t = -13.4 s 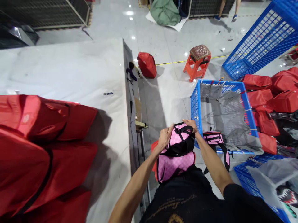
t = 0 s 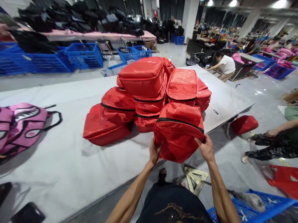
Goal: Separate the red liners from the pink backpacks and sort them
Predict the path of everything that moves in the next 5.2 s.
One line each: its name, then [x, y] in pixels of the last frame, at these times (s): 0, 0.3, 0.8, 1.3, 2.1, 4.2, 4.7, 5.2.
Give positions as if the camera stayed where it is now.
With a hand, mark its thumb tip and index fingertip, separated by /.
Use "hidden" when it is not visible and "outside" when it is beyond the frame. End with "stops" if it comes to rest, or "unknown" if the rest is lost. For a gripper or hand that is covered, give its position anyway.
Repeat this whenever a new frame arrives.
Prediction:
pink backpack with red liner: [179, 132] [181, 130] [181, 131] [180, 133] [181, 135] [176, 135] [180, 136] [203, 178]
left hand: [162, 143]/[159, 139] [163, 136]/[160, 132] [163, 147]/[163, 142] [166, 150]/[165, 144] [165, 151]/[166, 144] unknown
right hand: [195, 138]/[198, 139] [198, 127]/[201, 116] [186, 120]/[191, 117] [190, 123]/[196, 122] [191, 125]/[197, 125] [182, 118]/[192, 121] [184, 141]/[187, 134] [232, 209]/[231, 199]

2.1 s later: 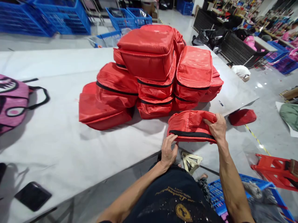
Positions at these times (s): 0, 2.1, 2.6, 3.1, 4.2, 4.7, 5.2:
pink backpack with red liner: [192, 127] [186, 126] [192, 128] [210, 169] [250, 180] [237, 182] [229, 169]
right hand: [204, 117]/[210, 118] [195, 109]/[204, 113] [196, 134]/[199, 126] [242, 200]/[240, 191] [257, 169]/[255, 180] [266, 177]/[256, 187] [252, 153]/[247, 163]

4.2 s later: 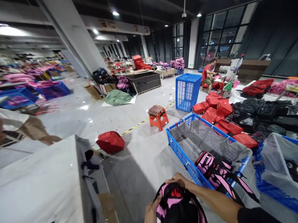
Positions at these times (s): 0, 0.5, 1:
pink backpack with red liner: [178, 206] outside outside
left hand: [162, 192]/[163, 202] outside outside
right hand: [163, 183]/[175, 185] [168, 202]/[183, 208] outside/[159, 219]

